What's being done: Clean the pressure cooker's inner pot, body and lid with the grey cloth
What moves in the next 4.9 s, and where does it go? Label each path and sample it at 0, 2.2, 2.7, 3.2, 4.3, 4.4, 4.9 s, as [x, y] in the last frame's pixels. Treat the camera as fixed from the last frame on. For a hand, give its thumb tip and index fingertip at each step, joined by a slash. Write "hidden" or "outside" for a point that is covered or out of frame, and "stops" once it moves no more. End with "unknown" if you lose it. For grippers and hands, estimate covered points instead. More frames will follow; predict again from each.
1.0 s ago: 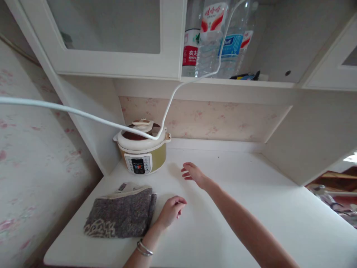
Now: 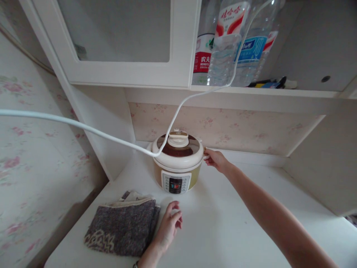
gold and white pressure cooker body: [178, 172] hidden [205, 178] [205, 178] [202, 170] stops
white-rimmed pressure cooker lid: [178, 147] [241, 140] [281, 172] [266, 174] [256, 177] [260, 178] [260, 180]
right hand: [203, 150]/[203, 155] [241, 119]/[251, 121] [284, 168]/[284, 170] [273, 178]/[268, 173] [251, 185]/[255, 185] [252, 188]/[257, 187] [253, 191]/[255, 188]

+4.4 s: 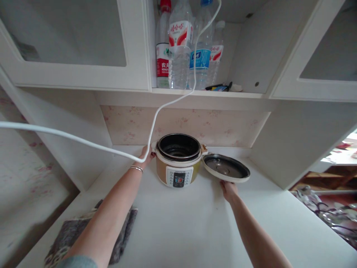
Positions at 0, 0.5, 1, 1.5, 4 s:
gold and black inner pot: [178, 147] [178, 147] [178, 147] [178, 147] [114, 138]
grey patterned cloth: [78, 234] [78, 234] [97, 239] [152, 235] [192, 225]
left hand: [154, 145]/[155, 146] [133, 192]/[132, 191] [77, 228]/[75, 223] [140, 225]/[142, 216] [91, 142]/[80, 145]
right hand: [222, 178]/[226, 177] [222, 180]/[224, 177] [227, 186]/[235, 182] [218, 200]/[218, 197] [199, 227]/[191, 213]

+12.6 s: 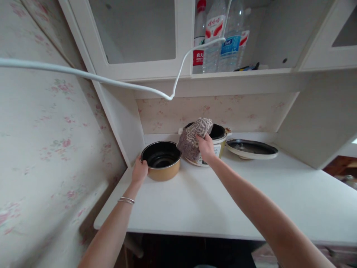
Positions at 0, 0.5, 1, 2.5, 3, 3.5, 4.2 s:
grey patterned cloth: [194, 139] [184, 164] [188, 162] stops
left hand: [145, 160]/[142, 157] [151, 164]/[151, 158] [159, 171]/[160, 168] [150, 163]/[151, 159] [151, 165]/[153, 158] [160, 175]/[163, 165] [156, 171]/[159, 163]
right hand: [198, 136]/[196, 133] [182, 175]/[179, 166] [185, 170]/[184, 163] [184, 170]/[183, 163] unknown

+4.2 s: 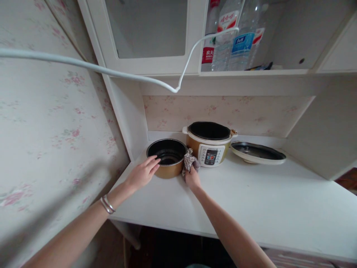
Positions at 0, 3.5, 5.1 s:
gold and black inner pot: [167, 157] [166, 158] [190, 152]
grey patterned cloth: [190, 162] [190, 164] [214, 130]
left hand: [157, 167]/[161, 159] [147, 161]/[149, 156] [216, 115]/[214, 121]
right hand: [187, 170]/[186, 164] [185, 173]/[183, 168] [251, 166]/[244, 168]

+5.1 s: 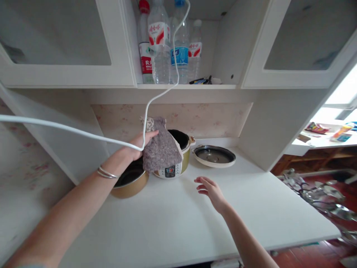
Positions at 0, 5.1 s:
right hand: [201, 178]/[197, 180] [201, 194]/[197, 194]

